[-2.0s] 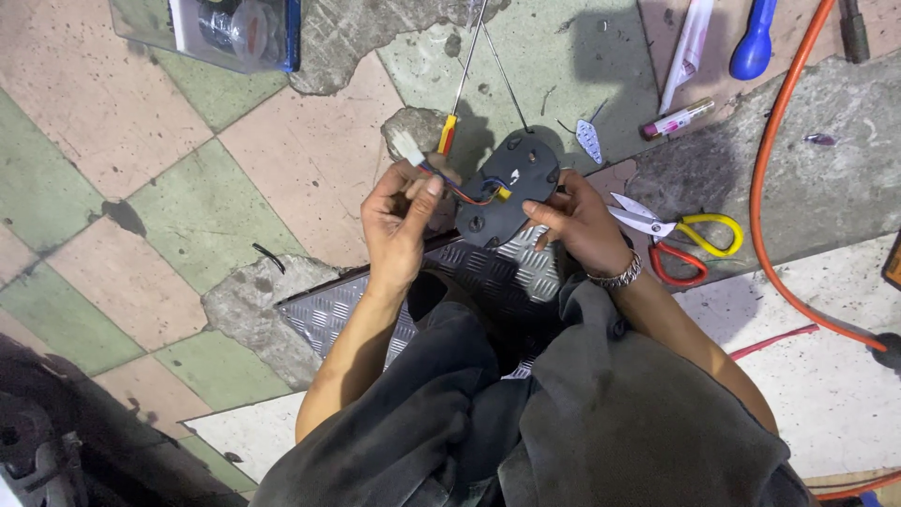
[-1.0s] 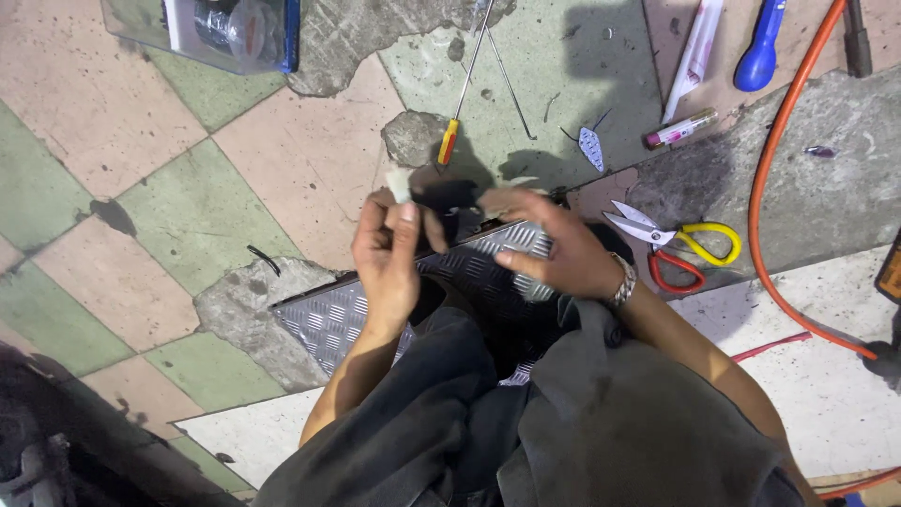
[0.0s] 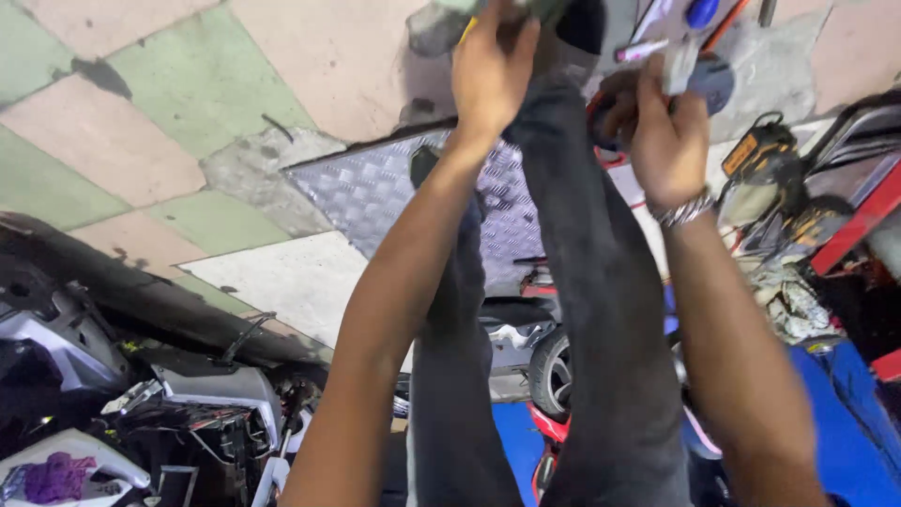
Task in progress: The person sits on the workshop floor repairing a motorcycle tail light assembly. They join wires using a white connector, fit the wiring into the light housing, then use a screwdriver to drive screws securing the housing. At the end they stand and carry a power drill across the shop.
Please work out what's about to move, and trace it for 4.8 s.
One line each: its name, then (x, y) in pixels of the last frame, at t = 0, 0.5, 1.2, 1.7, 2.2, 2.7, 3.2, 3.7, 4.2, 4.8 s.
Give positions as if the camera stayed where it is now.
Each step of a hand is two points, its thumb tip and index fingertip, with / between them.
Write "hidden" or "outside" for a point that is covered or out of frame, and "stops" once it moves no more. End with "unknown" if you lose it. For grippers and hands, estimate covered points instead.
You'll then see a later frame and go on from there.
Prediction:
black and red tail light assembly with white connector: (690, 87) (687, 47) (647, 57) (659, 94) hidden hidden hidden hidden hidden hidden
bunch of silver wrenches: hidden hidden outside (533, 76) hidden hidden hidden hidden hidden hidden
left hand: (533, 24)/(520, 24) outside outside (515, 200)/(515, 158) unknown
right hand: (647, 59)/(605, 111) (712, 7)/(667, 71) (666, 27)/(630, 65) (534, 47)/(587, 124) unknown

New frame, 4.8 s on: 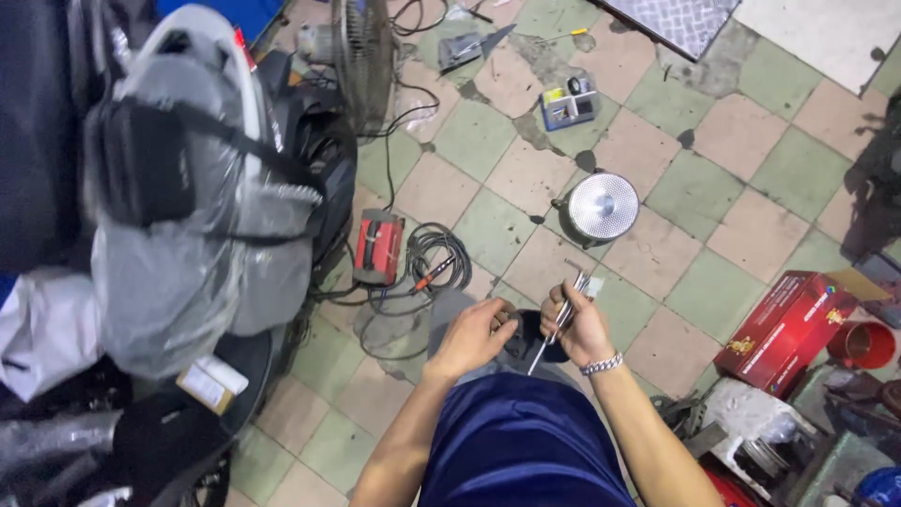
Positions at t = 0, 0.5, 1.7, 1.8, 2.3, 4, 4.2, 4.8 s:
black and red tail light assembly with white connector: (538, 335) (505, 70) outside outside outside outside outside outside
bunch of silver wrenches: (558, 321) (531, 59) outside outside outside outside outside outside
left hand: (512, 320)/(510, 310) (528, 84)/(523, 73) outside outside outside outside outside outside
right hand: (563, 280)/(558, 300) (522, 23)/(512, 45) outside outside outside outside outside outside

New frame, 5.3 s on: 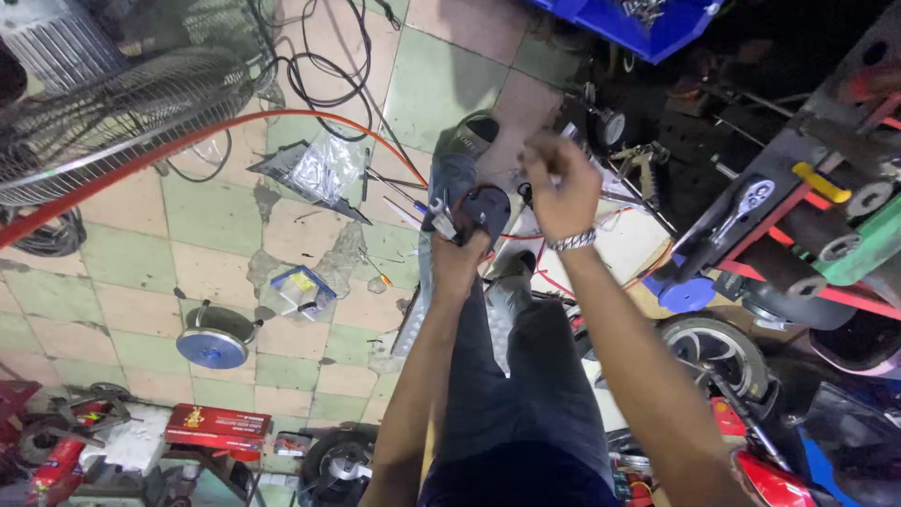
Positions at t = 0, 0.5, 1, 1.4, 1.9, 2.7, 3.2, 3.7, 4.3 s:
black and red tail light assembly with white connector: (483, 213) (501, 257) (524, 300) (486, 401) (342, 463) (13, 506) outside outside outside
bunch of silver wrenches: (443, 225) (467, 269) (501, 302) (489, 392) (334, 446) hidden hidden outside outside
black and orange cordless drill: (548, 215) (548, 215) (552, 217) (547, 353) outside outside outside outside outside
left hand: (492, 228)/(484, 232) (483, 249)/(490, 265) (507, 291)/(520, 303) (499, 392)/(513, 395) (354, 448)/(356, 451) outside outside outside outside
right hand: (531, 154)/(532, 149) (548, 232)/(544, 237) (559, 215)/(562, 217) (544, 384)/(568, 351) outside outside outside outside outside

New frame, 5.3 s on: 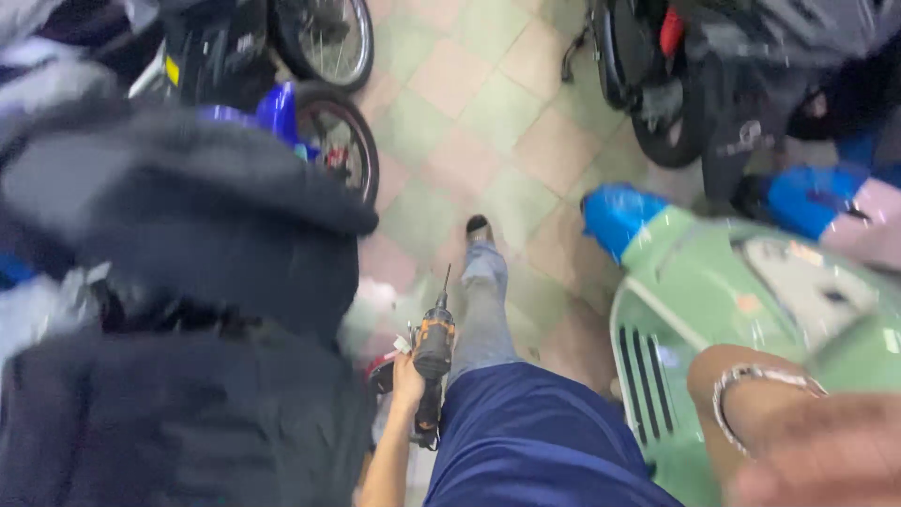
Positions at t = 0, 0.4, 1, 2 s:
black and red tail light assembly with white connector: (384, 372) (350, 95) outside outside
bunch of silver wrenches: (411, 341) (382, 77) outside outside
black and orange cordless drill: (434, 352) (405, 91) outside outside
left hand: (421, 342)/(436, 349) (392, 76)/(404, 97) outside outside
right hand: (680, 294)/(677, 268) outside outside outside

